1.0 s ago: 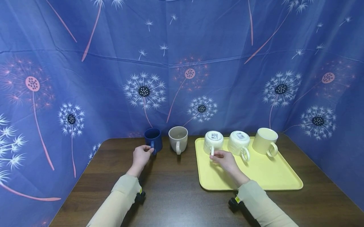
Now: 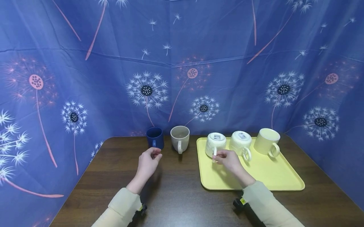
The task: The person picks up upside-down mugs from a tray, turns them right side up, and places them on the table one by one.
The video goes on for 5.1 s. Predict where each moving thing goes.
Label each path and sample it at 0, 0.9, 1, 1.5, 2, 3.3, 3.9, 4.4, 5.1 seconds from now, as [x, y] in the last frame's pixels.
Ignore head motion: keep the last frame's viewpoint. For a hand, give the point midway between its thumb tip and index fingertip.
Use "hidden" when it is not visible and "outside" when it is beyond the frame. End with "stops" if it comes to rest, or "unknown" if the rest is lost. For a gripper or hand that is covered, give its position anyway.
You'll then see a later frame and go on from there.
white embossed mug: [216, 144] [216, 147] [215, 148] [214, 151] [212, 153] [206, 163] [203, 166] [200, 171] [199, 181]
left hand: [164, 153] [182, 160] [183, 161] [194, 166] [205, 167] [214, 169] [207, 168] [201, 168] [201, 173]
right hand: [218, 158] [219, 153] [219, 153] [220, 152] [219, 152] [215, 158] [213, 160] [218, 155] [211, 166]

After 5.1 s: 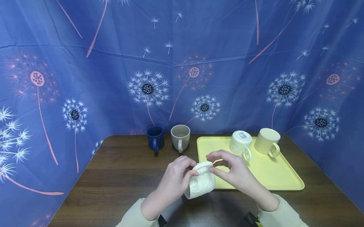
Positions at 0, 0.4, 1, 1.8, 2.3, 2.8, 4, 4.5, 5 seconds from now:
white embossed mug: [200, 181] [198, 184] [198, 189] [203, 185] [205, 181] [207, 175] [205, 166] [202, 162] [195, 154]
left hand: [202, 173] [201, 173] [201, 174] [200, 166] [203, 168] [205, 163] [206, 168] [207, 171] [198, 167]
right hand: [212, 166] [213, 175] [213, 182] [213, 177] [213, 175] [212, 174] [210, 184] [208, 184] [213, 176]

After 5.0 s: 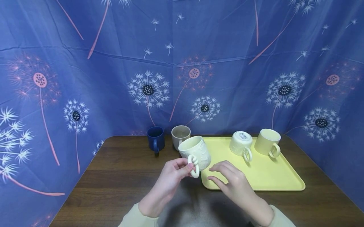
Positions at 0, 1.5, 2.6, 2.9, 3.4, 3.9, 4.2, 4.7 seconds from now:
white embossed mug: [195, 154] [155, 146] [133, 145] [130, 143] [130, 143] [132, 141] stops
left hand: [198, 167] [157, 163] [135, 158] [131, 155] [131, 152] [133, 151] [132, 152] [131, 155]
right hand: [213, 176] [250, 145] [253, 154] [253, 157] stops

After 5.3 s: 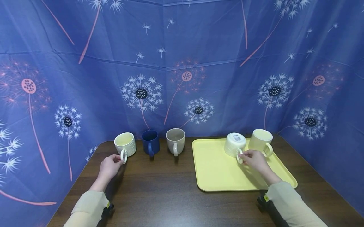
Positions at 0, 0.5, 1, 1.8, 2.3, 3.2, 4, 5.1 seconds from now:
white embossed mug: [235, 145] [235, 147] [235, 148] [231, 152] [228, 152] [221, 152] [210, 158] [204, 163]
left hand: [123, 161] [121, 161] [134, 159] [144, 162] [150, 162] [180, 164] [213, 167] [216, 176]
right hand: [246, 158] [244, 158] [243, 156] [241, 152] [240, 150] [235, 149] [223, 155] [215, 161]

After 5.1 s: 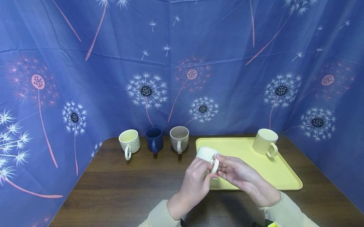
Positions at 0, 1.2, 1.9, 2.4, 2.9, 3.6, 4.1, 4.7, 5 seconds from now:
white embossed mug: [209, 162] [208, 177] [205, 188] [206, 190] [203, 187] [200, 186] [199, 185] [202, 181] [204, 179]
left hand: [220, 174] [209, 173] [205, 178] [204, 176] [204, 171] [203, 169] [202, 166] [199, 164] [203, 166]
right hand: [219, 160] [218, 164] [215, 176] [215, 176] [215, 175] [212, 181] [210, 183] [211, 179] [213, 177]

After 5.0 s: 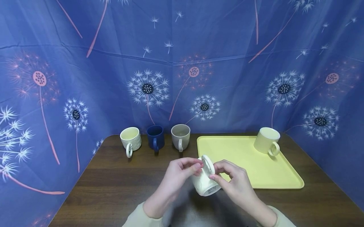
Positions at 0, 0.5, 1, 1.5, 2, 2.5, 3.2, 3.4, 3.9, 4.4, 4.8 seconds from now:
white embossed mug: [206, 178] [208, 175] [208, 170] [205, 167] [197, 159] [191, 159] [184, 160] [183, 160] [182, 163] [180, 165] [181, 166]
left hand: [205, 165] [208, 164] [208, 163] [209, 168] [204, 168] [198, 173] [192, 176] [191, 177] [189, 182] [188, 188] [188, 192]
right hand: [214, 176] [214, 177] [212, 180] [211, 182] [224, 171] [242, 155] [266, 143] [273, 142] [281, 144] [283, 146] [282, 148]

